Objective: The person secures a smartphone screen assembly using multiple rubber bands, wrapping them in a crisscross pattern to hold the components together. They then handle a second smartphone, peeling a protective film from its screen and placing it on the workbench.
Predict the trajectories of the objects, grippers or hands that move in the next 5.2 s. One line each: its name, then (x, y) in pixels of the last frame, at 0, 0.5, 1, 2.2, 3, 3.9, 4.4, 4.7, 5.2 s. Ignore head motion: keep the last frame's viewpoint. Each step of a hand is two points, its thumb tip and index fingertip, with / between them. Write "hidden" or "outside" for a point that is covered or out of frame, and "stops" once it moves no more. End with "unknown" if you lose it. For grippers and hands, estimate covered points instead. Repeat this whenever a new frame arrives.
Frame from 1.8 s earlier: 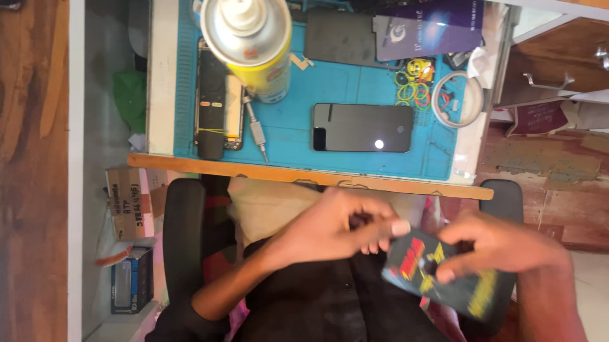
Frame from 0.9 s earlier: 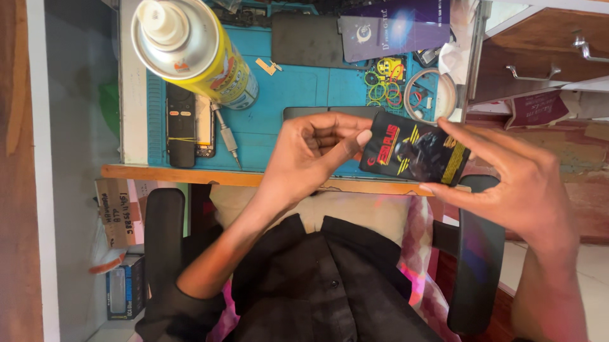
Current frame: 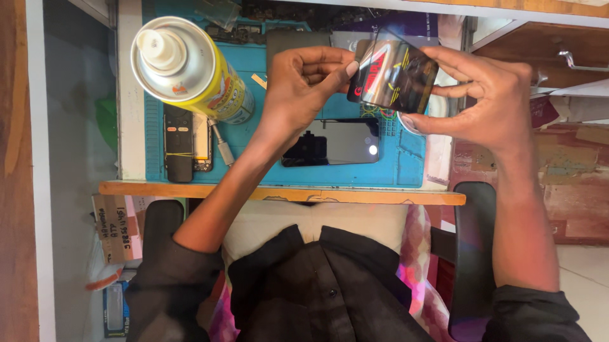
clear glass screen protector with black rim: (400, 70) (411, 59) (412, 58) (410, 60) (370, 64) (341, 144) (336, 140) stops
black printed backing sheet: (391, 76) (388, 71) (383, 67) (378, 66) (369, 62) stops
left hand: (353, 69)/(353, 58) (344, 60)/(341, 51) (336, 56)/(336, 46) (330, 58)/(330, 50) (334, 99)/(328, 70) (303, 179)/(304, 123) (297, 171)/(297, 118) (297, 173)/(299, 119) (302, 174)/(294, 117)
right hand: (409, 112)/(427, 47) (410, 100)/(428, 34) (403, 94)/(421, 22) (414, 94)/(428, 37) (418, 135)/(426, 61) (374, 167)/(373, 114) (381, 162)/(382, 112) stops

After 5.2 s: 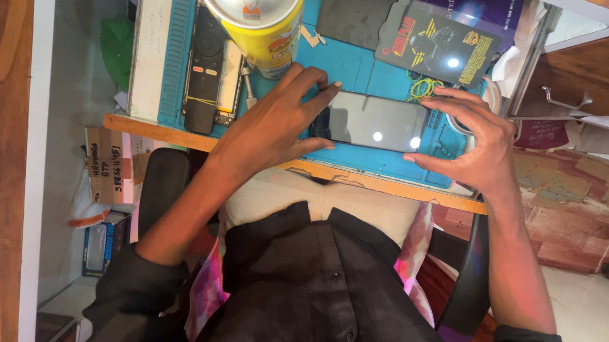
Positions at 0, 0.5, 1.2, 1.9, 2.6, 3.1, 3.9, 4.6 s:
left hand: (329, 150)/(336, 87) (318, 146)/(313, 79) (317, 146)/(324, 84) (317, 147)/(324, 85) (314, 147)/(316, 80) (314, 151)/(326, 79) (318, 145)/(327, 82) (320, 146)/(330, 85)

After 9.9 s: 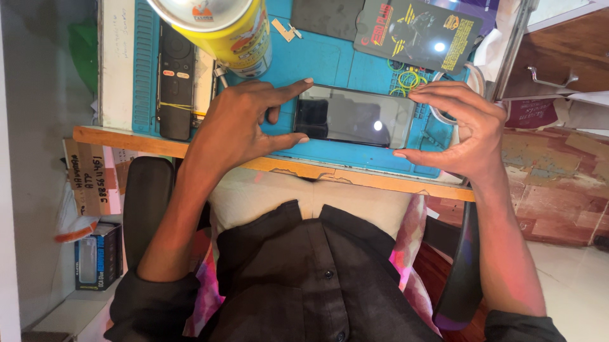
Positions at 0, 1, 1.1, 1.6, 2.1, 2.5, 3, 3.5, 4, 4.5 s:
left hand: (302, 142)/(309, 79) (303, 141)/(309, 79) (303, 142)/(308, 78) (303, 142)/(318, 87) (293, 144)/(327, 129) (307, 132)/(301, 111) (310, 143)/(310, 75) (307, 143)/(308, 77) (313, 143)/(314, 72) (314, 143)/(314, 72)

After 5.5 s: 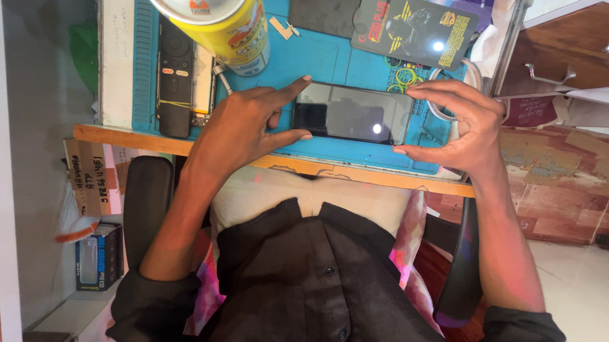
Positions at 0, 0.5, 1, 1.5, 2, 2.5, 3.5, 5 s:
right hand: (397, 144)/(412, 92) (396, 146)/(410, 93) (395, 147)/(409, 94) (393, 146)/(406, 95) (393, 147)/(405, 96) (392, 149)/(400, 97) (392, 154)/(403, 94) (387, 151)/(408, 97)

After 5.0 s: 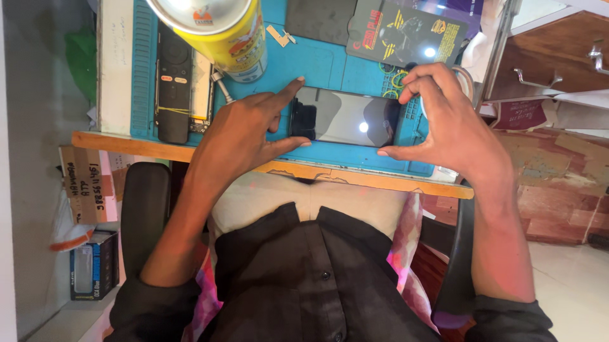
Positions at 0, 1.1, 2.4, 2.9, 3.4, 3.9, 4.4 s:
right hand: (385, 153)/(405, 100) (384, 154)/(406, 106) (383, 154)/(406, 99) (382, 153)/(406, 94) (386, 149)/(409, 87) (392, 144)/(403, 91) (393, 143)/(407, 92)

